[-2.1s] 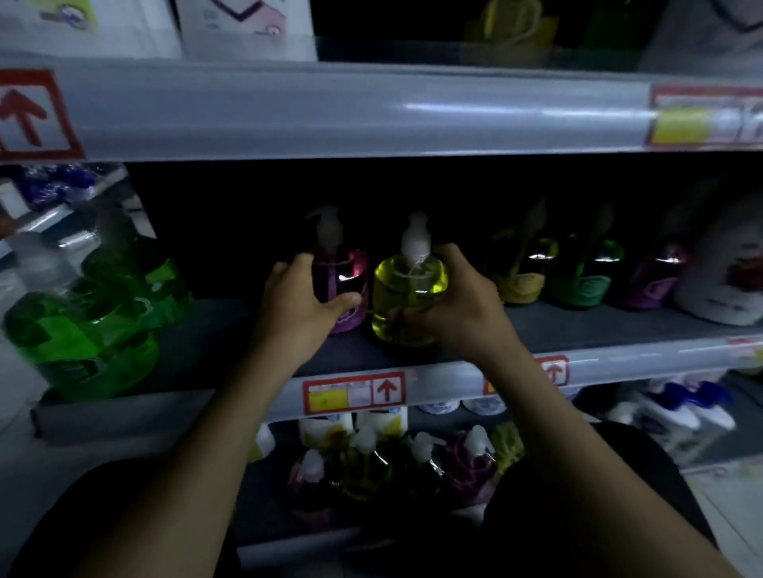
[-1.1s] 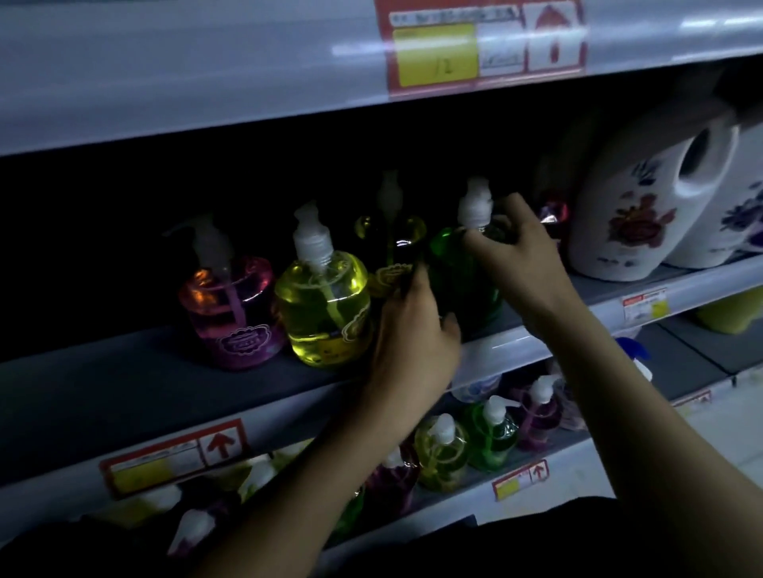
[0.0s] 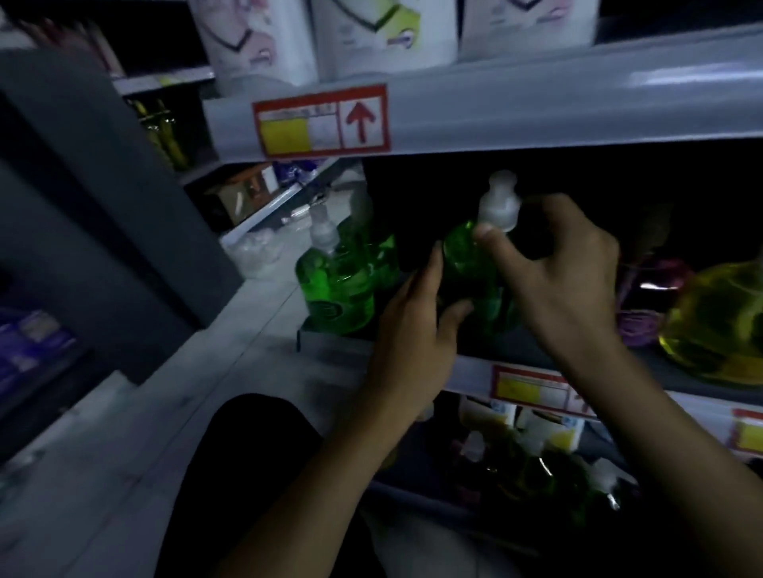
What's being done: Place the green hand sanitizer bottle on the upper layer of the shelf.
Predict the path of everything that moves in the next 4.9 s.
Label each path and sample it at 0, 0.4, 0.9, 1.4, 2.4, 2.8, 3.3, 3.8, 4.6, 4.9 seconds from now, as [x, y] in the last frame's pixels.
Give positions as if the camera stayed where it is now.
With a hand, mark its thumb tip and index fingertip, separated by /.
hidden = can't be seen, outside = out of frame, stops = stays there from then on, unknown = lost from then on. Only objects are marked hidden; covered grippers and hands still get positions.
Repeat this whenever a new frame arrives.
green pump bottle: [483, 277] [447, 285] [450, 267] [440, 260] [435, 249] stops
green pump bottle: [596, 503] [596, 503] [596, 503] [596, 503] [581, 493] [601, 536] [532, 393] [454, 278] [420, 291] [418, 292]
left hand: [468, 299]/[441, 234] [426, 307]/[408, 255] [406, 303]/[408, 255] [413, 295]/[403, 254] [564, 510]/[561, 468] outside/[598, 521] [550, 472]/[549, 395] [360, 271]/[323, 214] [370, 292]/[329, 238] [368, 291]/[322, 233]
right hand: [484, 221]/[505, 213] [436, 249]/[455, 232] [451, 289]/[470, 248] [447, 283]/[459, 252] [601, 485]/[600, 451] [608, 496]/[633, 495] [600, 306]/[600, 241] [429, 307]/[481, 223] [395, 318]/[431, 241] [397, 320]/[431, 238]

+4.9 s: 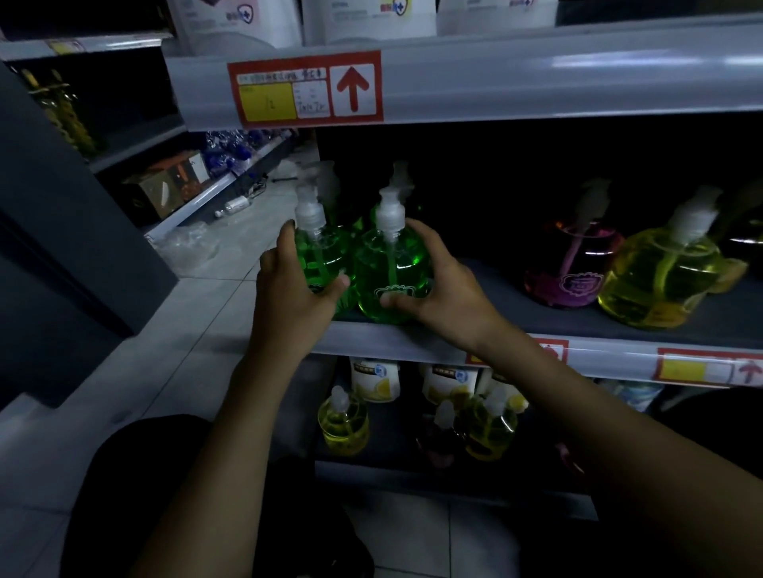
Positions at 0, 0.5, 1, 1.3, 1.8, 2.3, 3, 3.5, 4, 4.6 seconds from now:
green pump bottle: [725, 472] [725, 472] [725, 472] [725, 472] outside [660, 408] [496, 259] [467, 265] [458, 245] [470, 247]
left hand: [346, 272]/[293, 214] [435, 345]/[443, 351] [577, 464]/[582, 466] [650, 489]/[657, 483] [708, 537]/[690, 469] [639, 479]/[650, 412] [384, 286]/[416, 256] [408, 286]/[416, 227] [402, 291]/[418, 228] [525, 346]/[540, 359]
right hand: [378, 298]/[405, 217] [553, 322]/[533, 317] [731, 540]/[743, 551] [743, 459]/[760, 419] [757, 450]/outside [722, 286]/[679, 279] [478, 266]/[494, 207] [466, 283]/[493, 216] [457, 263]/[474, 233] [599, 382]/[571, 382]

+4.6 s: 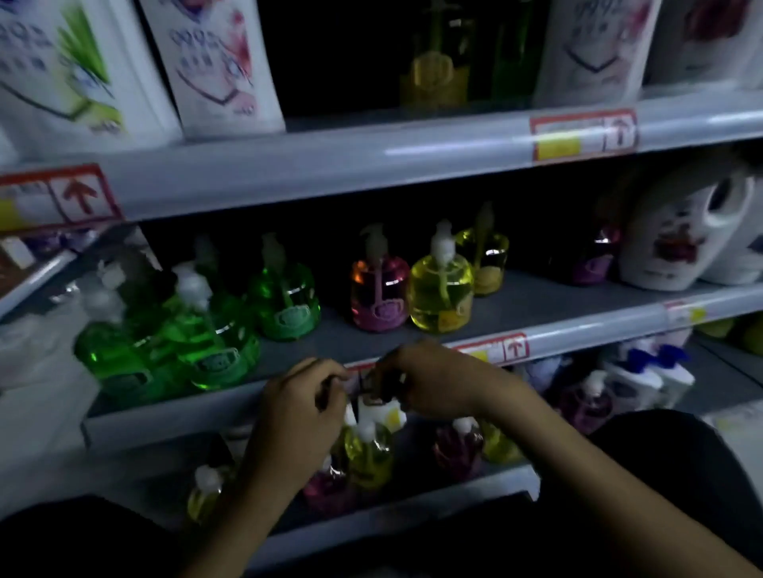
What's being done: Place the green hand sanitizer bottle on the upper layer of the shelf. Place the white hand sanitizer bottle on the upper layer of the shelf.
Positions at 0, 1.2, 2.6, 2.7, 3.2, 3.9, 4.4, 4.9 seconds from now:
white Safeguard bottle with pink flower: [631, 386] [639, 389] outside outside [185, 3] [188, 14] stops
white Safeguard bottle with pink flower: [596, 48] [596, 48] [596, 48] [596, 48] [596, 48] [596, 48] [566, 8] [372, 21]
left hand: [335, 377]/[348, 385] [602, 423]/[597, 393] [182, 50]/outside [202, 49]/outside [188, 101]/outside [503, 41]/[502, 3] [536, 25]/outside [367, 57]/outside
right hand: [398, 391]/[381, 396] [649, 374]/[650, 371] [199, 11]/outside [215, 13]/outside [205, 86]/outside [630, 8]/outside [544, 73]/outside [382, 85]/outside

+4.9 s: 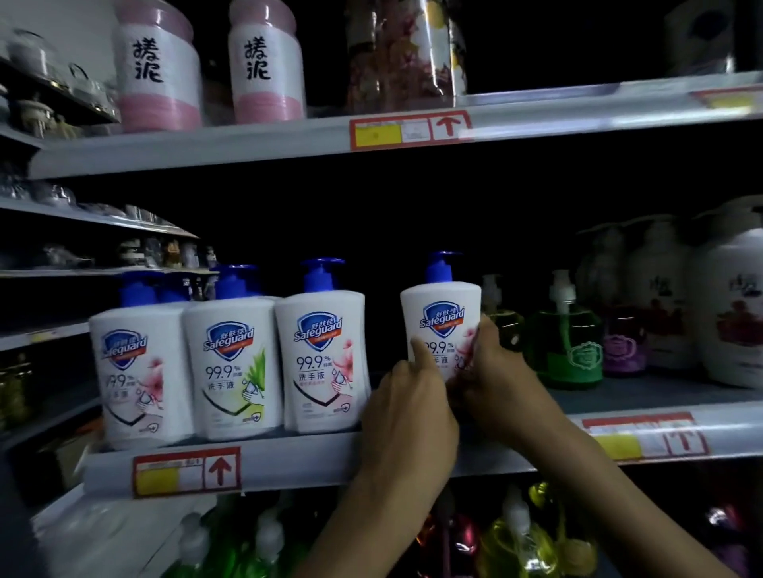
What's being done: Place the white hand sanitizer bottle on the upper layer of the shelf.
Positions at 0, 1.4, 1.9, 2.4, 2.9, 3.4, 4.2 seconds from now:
white Safeguard bottle with pink flower: [442, 331] hidden hidden hidden hidden [380, 310] [380, 310]
white Safeguard bottle with green aloe: hidden hidden outside outside outside [518, 481] [426, 346]
left hand: [437, 381]/[417, 315] outside outside outside outside [561, 562]/[502, 478] [417, 365]/[391, 354]
right hand: [449, 382]/[469, 323] outside outside outside outside [554, 540]/[541, 456] [442, 379]/[447, 332]

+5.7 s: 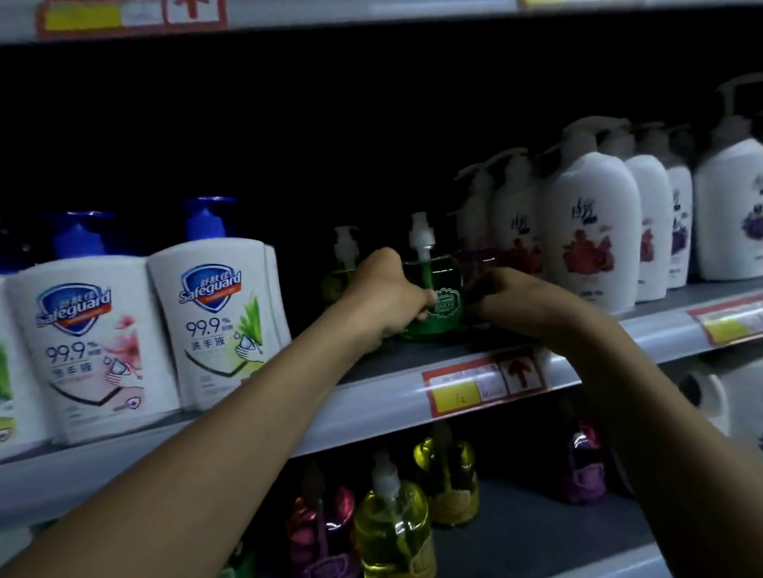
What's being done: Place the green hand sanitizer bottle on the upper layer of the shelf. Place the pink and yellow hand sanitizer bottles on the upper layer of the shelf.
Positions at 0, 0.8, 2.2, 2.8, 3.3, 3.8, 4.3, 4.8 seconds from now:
green pump bottle: [432, 294] [315, 370] outside outside outside stops
pink pump bottle: [322, 533] [322, 533] [322, 533] [322, 533] [315, 551] outside outside outside
yellow pump bottle: [342, 286] [342, 286] [342, 286] [342, 286] [342, 286] [342, 286] [342, 286] [345, 305]
left hand: [438, 291]/[419, 285] [267, 410]/[226, 318] outside outside outside/[210, 550] outside/[209, 550] [295, 421]/[309, 378] [332, 343]/[299, 357]
right hand: [454, 316]/[452, 308] [323, 422]/[350, 358] outside/[191, 551] outside/[195, 575] outside/[292, 500] outside/[239, 553] [370, 291]/[387, 245] [326, 323]/[355, 271]

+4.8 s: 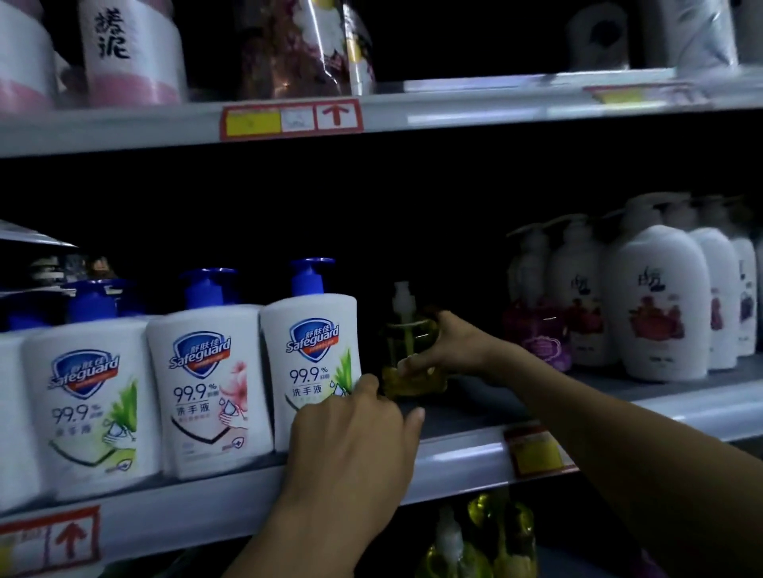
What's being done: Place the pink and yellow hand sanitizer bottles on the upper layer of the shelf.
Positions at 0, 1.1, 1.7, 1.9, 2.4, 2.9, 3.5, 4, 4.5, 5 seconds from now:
yellow pump bottle: [454, 564] [454, 564] [454, 564] [454, 564] [454, 564] [454, 564] outside outside [481, 372] [428, 372]
yellow pump bottle: [411, 355] [387, 351] stops
pink pump bottle: [539, 338] [513, 361] [601, 353] [697, 508] [620, 575] outside outside stops
left hand: [426, 399]/[385, 408] [492, 388]/[471, 350] [572, 391]/[564, 337] [675, 557]/[622, 444] outside/[547, 511] outside/[553, 570] outside outside [411, 414]/[433, 311] [403, 402]/[379, 335]
right hand: [396, 372]/[418, 321] [514, 358]/[493, 303] [565, 415]/[631, 298] unknown

